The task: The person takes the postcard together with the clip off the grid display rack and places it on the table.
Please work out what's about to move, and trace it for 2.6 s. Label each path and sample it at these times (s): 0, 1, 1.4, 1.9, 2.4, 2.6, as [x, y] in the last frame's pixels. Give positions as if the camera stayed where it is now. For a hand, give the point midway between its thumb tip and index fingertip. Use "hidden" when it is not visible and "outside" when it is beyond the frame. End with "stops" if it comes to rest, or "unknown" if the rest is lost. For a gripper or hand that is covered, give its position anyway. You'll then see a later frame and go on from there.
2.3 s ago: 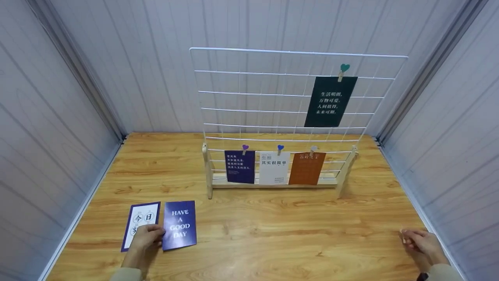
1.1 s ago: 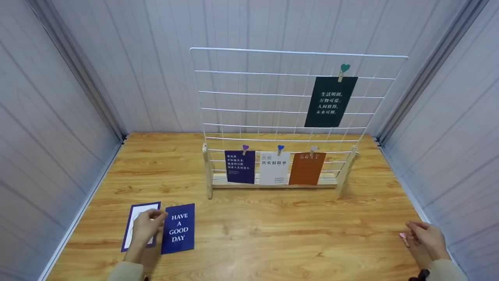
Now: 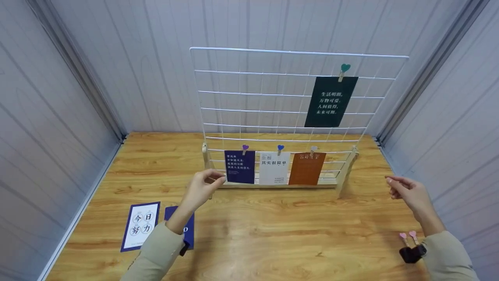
left hand: [223, 176] [263, 156] [276, 149] [287, 140] [295, 130] [297, 126]
right hand: [384, 178] [371, 145] [365, 136] [360, 124] [356, 110] [355, 104]

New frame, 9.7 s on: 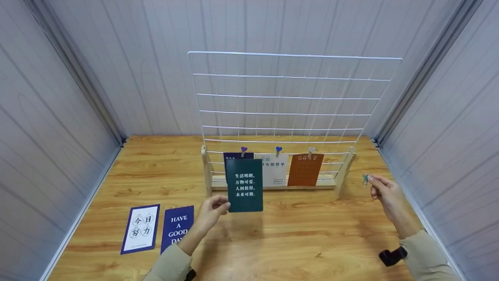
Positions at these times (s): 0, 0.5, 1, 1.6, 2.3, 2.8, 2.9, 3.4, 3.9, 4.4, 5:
dark green postcard: [245, 186] [233, 200] [225, 212] [219, 223] [214, 229] stops
green heart clip: [366, 180] [367, 193] [373, 205] [389, 226] [390, 238] stops
left hand: [227, 200] [216, 215] [208, 227] [202, 237] [197, 242] [196, 240] [196, 238] [196, 216] [206, 199] [213, 192] [218, 184]
right hand: [366, 175] [367, 189] [373, 202] [386, 221] [389, 235] [389, 235] [389, 235] [391, 220] [381, 199] [348, 189] [318, 185]

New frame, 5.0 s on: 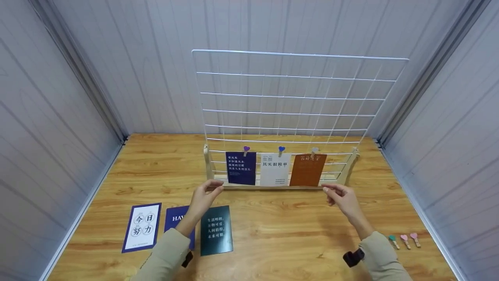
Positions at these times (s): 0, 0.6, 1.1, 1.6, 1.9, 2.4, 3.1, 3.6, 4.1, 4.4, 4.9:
left hand: [220, 184] [222, 179] [223, 175] [223, 171] [224, 170] stops
right hand: [321, 186] [303, 180] [285, 176] [272, 171] [265, 165] [255, 154] [246, 147] [244, 146] stops

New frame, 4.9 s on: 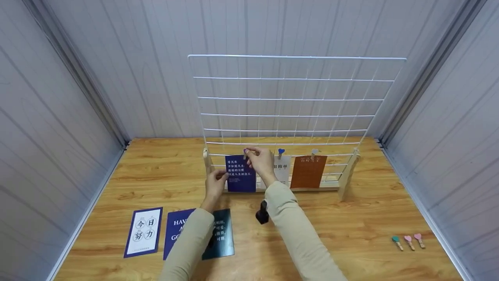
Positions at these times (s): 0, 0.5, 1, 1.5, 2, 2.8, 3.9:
dark blue postcard with Chinese text: [241, 173] [240, 176] [239, 176] [242, 180] [248, 186] [256, 201] [255, 223]
purple heart clip: [246, 154] [247, 154] [246, 152] [246, 159] [257, 170] [287, 179] [333, 201]
left hand: [225, 171] [224, 173] [223, 174] [226, 178] [232, 185] [239, 198] [238, 217]
right hand: [242, 148] [244, 148] [243, 147] [243, 153] [255, 164] [284, 174] [330, 195]

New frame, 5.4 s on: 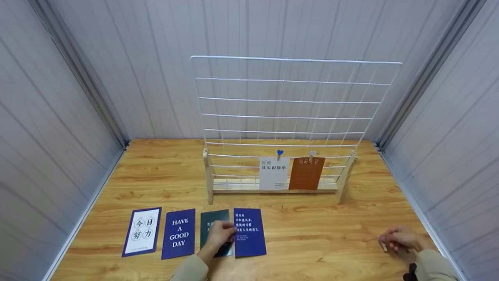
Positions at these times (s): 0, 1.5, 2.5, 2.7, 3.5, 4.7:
left hand: [233, 227] [237, 200] [250, 189] [252, 187] [252, 179] [256, 172]
right hand: [379, 238] [364, 206] [324, 191] [318, 188] [302, 175] [285, 158]

